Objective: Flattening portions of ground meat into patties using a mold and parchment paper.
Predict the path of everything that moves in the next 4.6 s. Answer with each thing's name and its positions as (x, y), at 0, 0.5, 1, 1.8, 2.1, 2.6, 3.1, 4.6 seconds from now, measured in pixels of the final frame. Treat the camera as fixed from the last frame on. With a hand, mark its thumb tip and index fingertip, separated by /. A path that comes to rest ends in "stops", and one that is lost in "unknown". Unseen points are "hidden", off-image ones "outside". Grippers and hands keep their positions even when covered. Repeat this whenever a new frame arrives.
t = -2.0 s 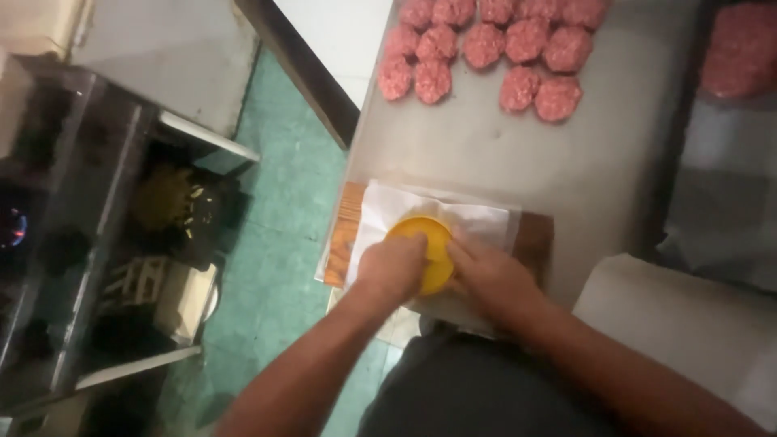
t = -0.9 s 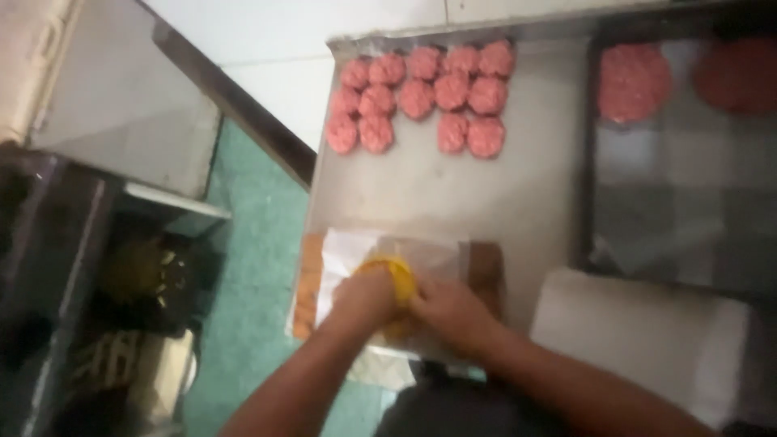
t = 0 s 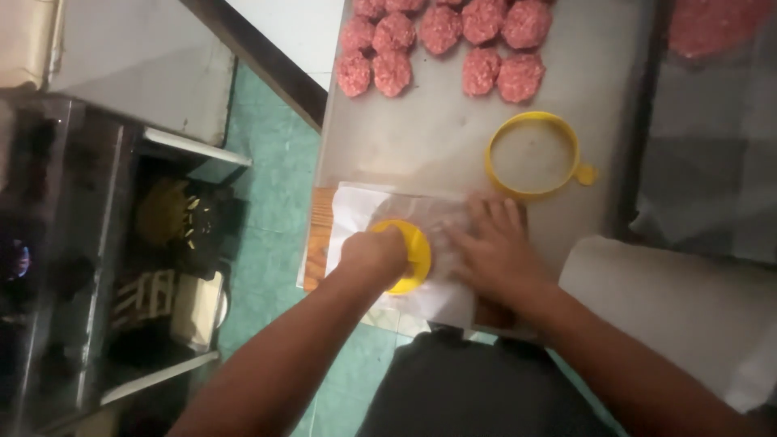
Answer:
right hand: (451, 271)/(446, 227) (461, 277)/(457, 225) (462, 280)/(460, 227) stops

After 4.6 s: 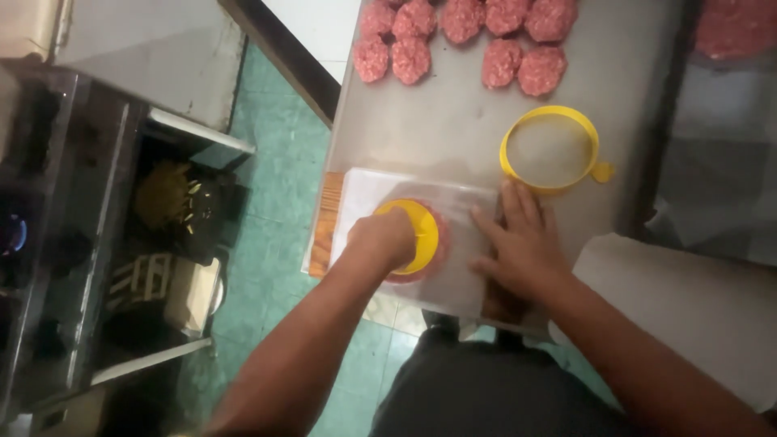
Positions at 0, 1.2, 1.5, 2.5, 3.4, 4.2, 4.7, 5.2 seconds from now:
yellow round patty press: (404, 237) (413, 239) (397, 256) (271, 309) (366, 257) (516, 138) stops
translucent parchment sheet: (414, 242) (414, 242) (414, 242) (352, 254) (389, 255) (541, 131) stops
translucent parchment sheet: hidden hidden hidden hidden hidden (414, 241) (397, 248) (306, 272)
ground meat patty: (412, 240) (412, 240) (412, 240) (412, 240) (412, 240) (412, 240) (412, 240) (376, 250)
left hand: (405, 239)/(396, 225) (406, 262)/(401, 227) (397, 256)/(394, 239) (267, 323)/(264, 317) (363, 271)/(353, 254) (402, 191)/(390, 178) (313, 314)/(309, 298) (324, 280)/(340, 253)
right hand: (473, 267)/(472, 212) (471, 264)/(471, 209) (470, 266)/(473, 210) (412, 228)/(417, 234) (447, 210)/(449, 202) (490, 225)/(497, 192) (483, 236)/(502, 219) (392, 243)/(400, 235)

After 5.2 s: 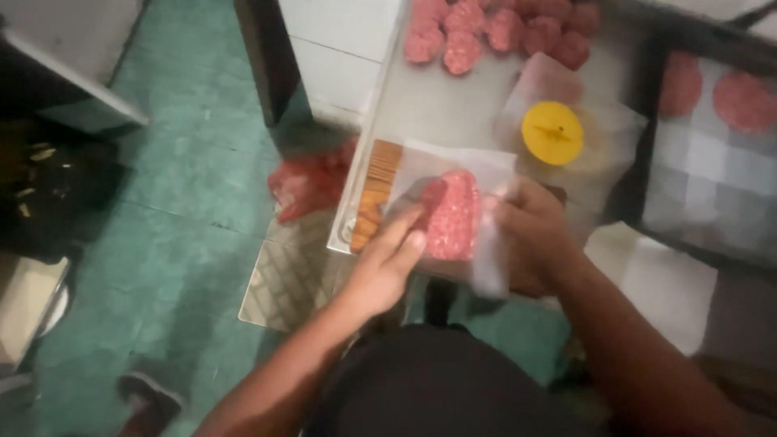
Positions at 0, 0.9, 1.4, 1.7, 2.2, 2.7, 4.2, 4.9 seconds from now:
translucent parchment sheet: (452, 216) (395, 223) (447, 196) (448, 204) (466, 210) stops
ground meat patty: (448, 216) (329, 232) (286, 245) (300, 261) (351, 279) (715, 239) outside (773, 161)
left hand: (419, 238)/(422, 214) (242, 237)/(317, 191) (204, 253)/(274, 202) (221, 278)/(291, 221) (382, 259)/(391, 265) outside/(763, 205) (759, 186)/(742, 170) (696, 324)/(700, 293)
right hand: (493, 204)/(491, 199) (460, 183)/(455, 171) (508, 210)/(516, 201) (512, 227)/(519, 196) (519, 231)/(548, 191) (741, 224)/(683, 211) outside (731, 179)/(751, 166)

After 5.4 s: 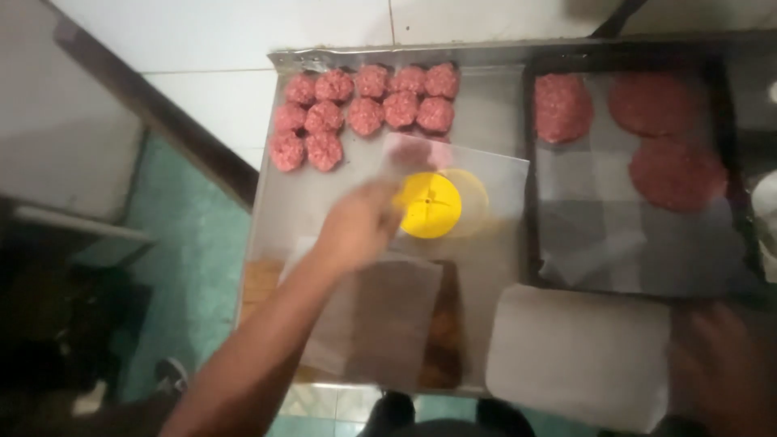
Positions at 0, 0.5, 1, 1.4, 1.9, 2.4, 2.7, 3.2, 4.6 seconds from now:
yellow round patty press: (429, 205) (429, 205) (429, 205) (429, 205) (429, 205) (429, 205) (429, 205) (421, 203) (192, 417)
translucent parchment sheet: (455, 198) (455, 198) (455, 198) (455, 198) (455, 198) (455, 198) (455, 198) (455, 198) (268, 296)
ground meat ball: (403, 152) (389, 153) (375, 153) (295, 175) (347, 299) (355, 295) (353, 293) hidden (349, 321)
left hand: (400, 218)/(408, 192) (437, 139)/(429, 126) (387, 159)/(383, 142) (288, 161)/(304, 144) (369, 313)/(367, 291) (386, 311)/(371, 271) (392, 327)/(375, 274) (423, 220)/(426, 198) outside/(152, 435)
right hand: (678, 360)/(701, 324) outside outside/(571, 418) (376, 392)/(378, 338) (396, 400)/(380, 345) (391, 403)/(380, 343) (396, 409)/(380, 345) (398, 410)/(385, 342) (270, 284)/(281, 283)

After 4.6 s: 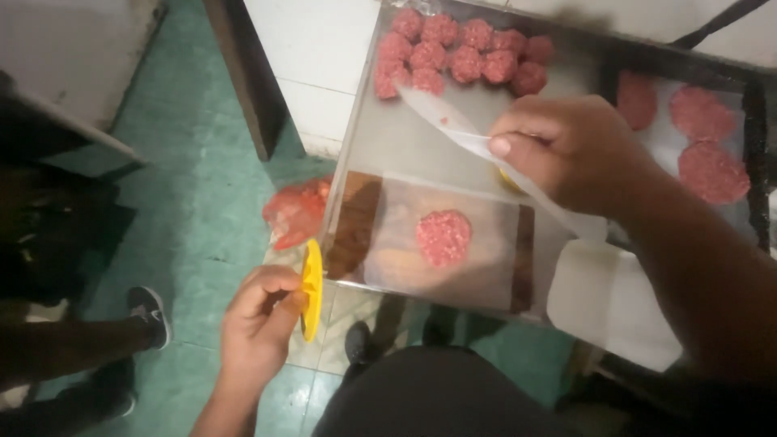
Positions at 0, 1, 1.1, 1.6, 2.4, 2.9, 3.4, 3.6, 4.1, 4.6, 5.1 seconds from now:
yellow round patty press: (311, 290) (307, 321) (314, 319) (345, 309) (422, 270) (431, 237) (432, 239) (424, 241) (431, 241) stops
yellow ring mold: (512, 180) (512, 180) (512, 180) (536, 157) (440, 236) (427, 239) (427, 243) (430, 237) (435, 239) (431, 240) (429, 236)
translucent parchment sheet: (498, 155) (443, 243) (442, 242) (447, 237) stops
left hand: (298, 303)/(298, 289) (298, 332)/(302, 319) (307, 330)/(312, 318) (339, 320)/(344, 307) (431, 266)/(436, 261) (446, 236)/(431, 236) (454, 251)/(444, 247) (444, 241)/(432, 241) (446, 233)/(438, 239) (448, 223)/(447, 244) (449, 236)/(437, 234)
right hand: (508, 143)/(505, 149) (465, 195)/(461, 190) (465, 193)/(463, 188) (541, 194)/(555, 180) (457, 277)/(472, 207) (447, 262)/(458, 213) (456, 263)/(451, 224) (455, 265)/(458, 217) (463, 233)/(459, 222) (455, 244)/(458, 232) (457, 251)/(460, 213)

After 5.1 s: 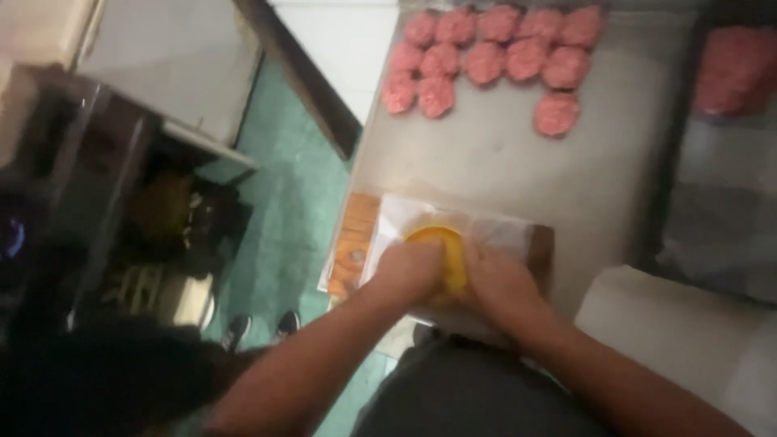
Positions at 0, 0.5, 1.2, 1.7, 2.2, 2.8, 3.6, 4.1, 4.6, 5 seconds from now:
yellow ring mold: (435, 262) (431, 266) (434, 265) (437, 263) (439, 266) (482, 165) stops
left hand: (437, 270)/(429, 265) (442, 277)/(434, 272) (441, 288)/(427, 271) (442, 266)/(436, 266) (445, 268)/(428, 243) (443, 282)/(425, 262) (445, 272)/(431, 262) (452, 279)/(432, 265) (445, 277)/(425, 261) (439, 282)/(425, 258)
right hand: (464, 278)/(465, 239) (463, 259)/(461, 248) (458, 294)/(463, 246) (467, 285)/(467, 241) (464, 290)/(461, 266) (496, 208)/(507, 186) (507, 237)/(527, 255) stops

